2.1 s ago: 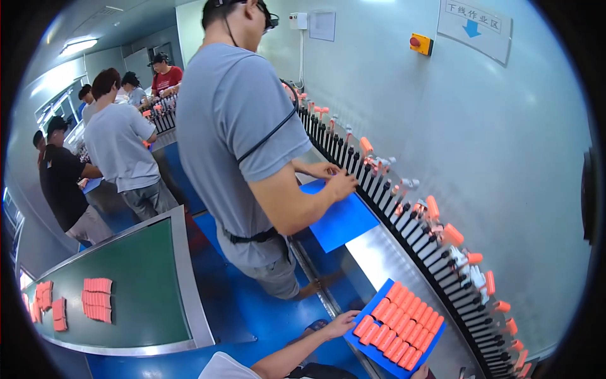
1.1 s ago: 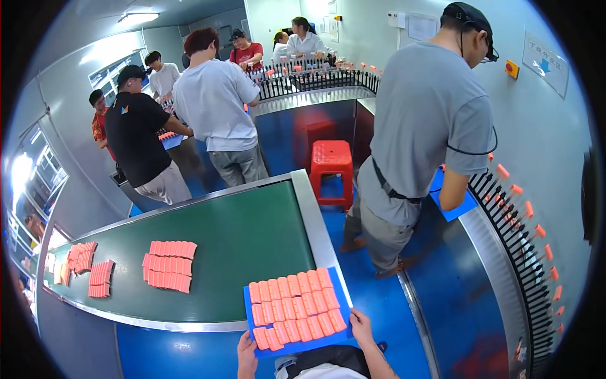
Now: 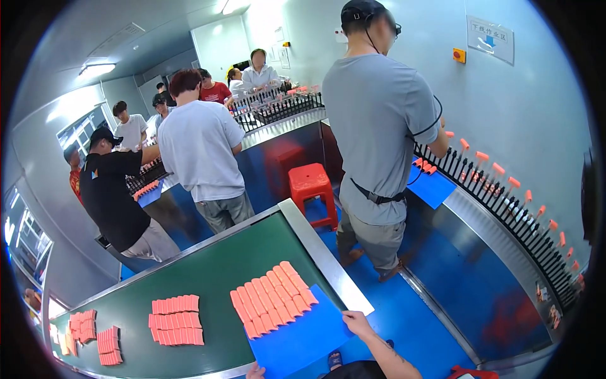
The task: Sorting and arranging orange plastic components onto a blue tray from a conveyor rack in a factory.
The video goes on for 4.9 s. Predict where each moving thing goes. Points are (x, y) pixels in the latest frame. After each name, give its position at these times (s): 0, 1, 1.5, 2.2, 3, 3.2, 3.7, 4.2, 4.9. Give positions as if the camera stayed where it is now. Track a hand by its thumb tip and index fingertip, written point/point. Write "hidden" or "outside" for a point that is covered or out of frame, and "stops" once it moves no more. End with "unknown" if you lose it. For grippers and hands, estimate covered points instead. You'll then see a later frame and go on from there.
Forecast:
blue tray: (299, 334) (358, 308) (449, 286) (476, 275) (486, 274) stops
batch of orange plastic components: (273, 298) (256, 291) hidden hidden hidden hidden hidden hidden hidden
orange plastic component: hidden hidden hidden (535, 255) (522, 227) (535, 213) (502, 278) (510, 270) (516, 268)
orange plastic component: hidden hidden hidden (518, 237) (507, 216) (505, 206) (484, 271) (497, 269) (514, 264)
left hand: (265, 368)/(260, 360) (316, 349)/(313, 332) (413, 282)/(417, 272) (445, 269)/(442, 261) (525, 218)/(523, 213) (522, 208)/(515, 205) (498, 276)/(494, 269) (501, 272)/(504, 262) (535, 233)/(531, 228)
right hand: (342, 316)/(340, 313) (416, 317)/(414, 311) (472, 319)/(473, 315) (488, 309)/(494, 309) (533, 228)/(534, 227) (540, 218)/(540, 221) (507, 278)/(513, 275) (510, 273)/(513, 272) (544, 244)/(545, 246)

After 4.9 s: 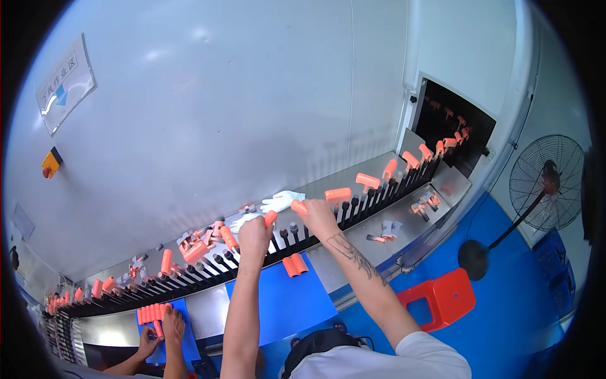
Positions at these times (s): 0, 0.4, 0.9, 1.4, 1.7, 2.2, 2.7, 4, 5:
orange plastic component: (299, 207) (302, 253) (287, 288) (284, 269) stops
orange plastic component: (270, 218) (254, 286) (277, 291) (276, 273) stops
orange plastic component: hidden hidden hidden (336, 188) (316, 200) (298, 193) (288, 298) (265, 276) (266, 278)
orange plastic component: hidden hidden hidden (299, 204) (279, 216) (220, 231) (276, 301) (257, 281) (258, 282)
left hand: (272, 226)/(263, 227) (257, 287)/(252, 278) (282, 302)/(272, 292) (277, 288)/(265, 279) (278, 236)/(271, 225) (222, 246)/(221, 248) (271, 309)/(264, 300) (257, 290)/(249, 281) (237, 247)/(231, 244)
right hand: (299, 212)/(303, 209) (301, 255)/(300, 243) (292, 299)/(288, 291) (302, 273)/(299, 261) (313, 208)/(322, 193) (288, 211)/(289, 203) (293, 310)/(289, 300) (265, 289)/(264, 280) (278, 230)/(277, 225)

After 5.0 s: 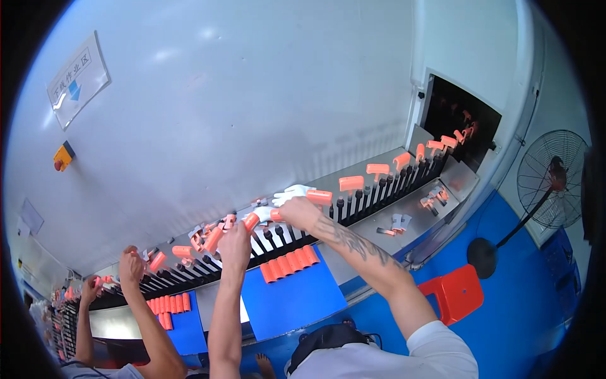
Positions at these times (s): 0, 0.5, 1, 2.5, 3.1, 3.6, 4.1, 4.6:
orange plastic component: (276, 215) (273, 311) (259, 298) (257, 270) stops
orange plastic component: (250, 222) (256, 308) (250, 303) (249, 273) stops
orange plastic component: hidden hidden hidden (299, 192) (316, 278) (317, 269) stops
orange plastic component: hidden hidden hidden (267, 206) (305, 285) (309, 274) (306, 269) (306, 269)
orange plastic component: hidden hidden hidden hidden hidden hidden (313, 188) (274, 207)
orange plastic component: hidden hidden hidden hidden hidden hidden (276, 202) (245, 218)
left hand: (247, 232)/(242, 230) (260, 312)/(249, 308) (254, 312)/(245, 304) (262, 212)/(255, 215) (296, 291)/(303, 282) (312, 284)/(304, 274) (294, 255)/(289, 247) (243, 226)/(236, 224)
right hand: (288, 216)/(288, 211) (277, 311)/(268, 306) (260, 310)/(261, 301) (302, 196)/(304, 193) (318, 287)/(320, 277) (320, 279)/(323, 271) (327, 231)/(328, 224) (275, 213)/(278, 208)

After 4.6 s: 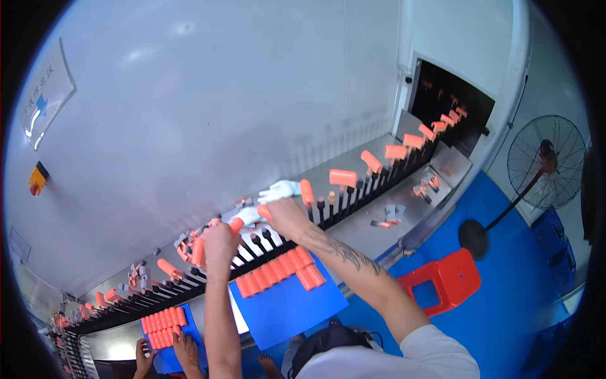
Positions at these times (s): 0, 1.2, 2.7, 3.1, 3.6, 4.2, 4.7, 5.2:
orange plastic component: (265, 211) (294, 278) stops
orange plastic component: (235, 226) (284, 285) stops
orange plastic component: hidden hidden (179, 253) (269, 308) (270, 292) stops
orange plastic component: hidden hidden hidden hidden hidden (309, 192) (282, 202) (274, 317)
orange plastic component: hidden hidden hidden hidden hidden (270, 212) (203, 245) (254, 318)
left hand: (234, 234)/(227, 233) (294, 291)/(277, 281) (188, 264)/(180, 265) (272, 308)/(260, 305) (279, 302)/(263, 291) (270, 235)/(258, 230) (212, 255)/(211, 254) (247, 323)/(244, 314)
right hand: (268, 218)/(271, 212) (301, 291)/(299, 282) (284, 302)/(285, 290) (285, 312)/(282, 306) (287, 301)/(282, 293) (306, 199)/(313, 191) (280, 215)/(281, 214) (277, 328)/(269, 320)

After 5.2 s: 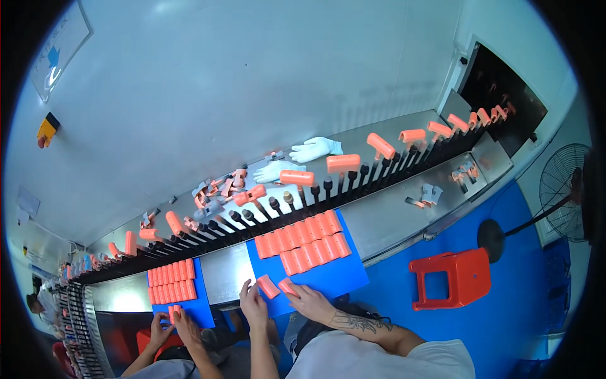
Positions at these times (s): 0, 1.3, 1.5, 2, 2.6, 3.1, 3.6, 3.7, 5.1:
orange plastic component: (289, 288) (278, 266) stops
orange plastic component: (268, 287) (267, 269) stops
orange plastic component: hidden (297, 170) (274, 171) (352, 270) (352, 259) (348, 267) stops
orange plastic component: hidden (261, 182) (227, 186) (334, 282) (342, 263) (338, 271) stops
orange plastic component: hidden hidden hidden hidden hidden (393, 141) (354, 155) (334, 161) (328, 279)
orange plastic component: hidden hidden hidden hidden hidden (359, 152) (320, 174) (299, 173) (316, 279)
left hand: (260, 293)/(258, 282) (260, 200)/(254, 190) (233, 199)/(228, 201) (334, 288)/(341, 279) (349, 278)/(345, 264) (342, 198)/(350, 183) (319, 181)/(320, 166) (306, 182)/(293, 174) (321, 277)/(316, 264)
right hand: (292, 302)/(285, 292) (305, 182)/(311, 174) (283, 180)/(289, 175) (356, 279)/(363, 268) (357, 269)/(363, 259) (402, 159)/(401, 152) (360, 165)/(361, 154) (341, 166)/(343, 158) (366, 245)/(367, 234)

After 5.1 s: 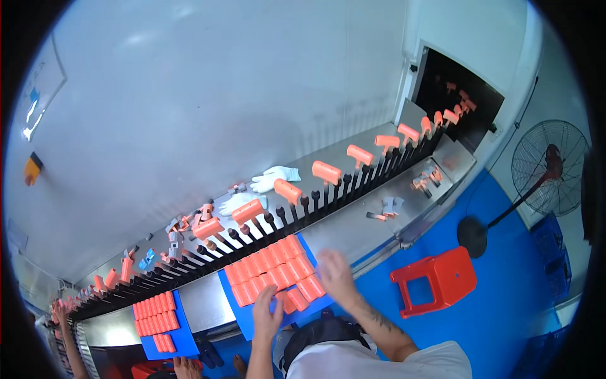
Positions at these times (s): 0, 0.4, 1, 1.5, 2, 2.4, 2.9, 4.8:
orange plastic component: (250, 266) (250, 266) (250, 266) (250, 266) (250, 266) (250, 266) (250, 266) (266, 263)
orange plastic component: (241, 271) (241, 271) (241, 271) (241, 271) (241, 271) (241, 271) (241, 271) (255, 268)
orange plastic component: (232, 275) (232, 275) (232, 275) (232, 275) (232, 275) (232, 275) (232, 275) (247, 271)
orange plastic component: (249, 292) (249, 292) (249, 292) (249, 292) (249, 292) (249, 292) (249, 292) (265, 289)
orange plastic component: (241, 296) (241, 296) (241, 296) (241, 296) (241, 296) (241, 296) (241, 296) (253, 294)
orange plastic component: (327, 172) (285, 193) (289, 243) (274, 315) (274, 310) (274, 310) (274, 310) (283, 308)
orange plastic component: (288, 190) (251, 211) (219, 301) (260, 322) (264, 314) (264, 314) (264, 314) (273, 312)
orange plastic component: hidden hidden hidden hidden (316, 176) (316, 176) (233, 220) (269, 313)
orange plastic component: hidden hidden hidden hidden (276, 194) (276, 194) (209, 229) (263, 316)
left hand: (282, 300)/(275, 288) (248, 220)/(242, 224) (219, 302)/(214, 292) (256, 331)/(246, 320) (240, 322)/(232, 315) (205, 236)/(203, 227) (198, 246)/(192, 241) (241, 330)/(232, 319)
right hand: (319, 268)/(318, 257) (274, 196)/(294, 195) (283, 254)/(283, 239) (276, 330)/(271, 322) (291, 305)/(290, 297) (278, 210)/(278, 202) (223, 230)/(229, 222) (331, 282)/(333, 278)

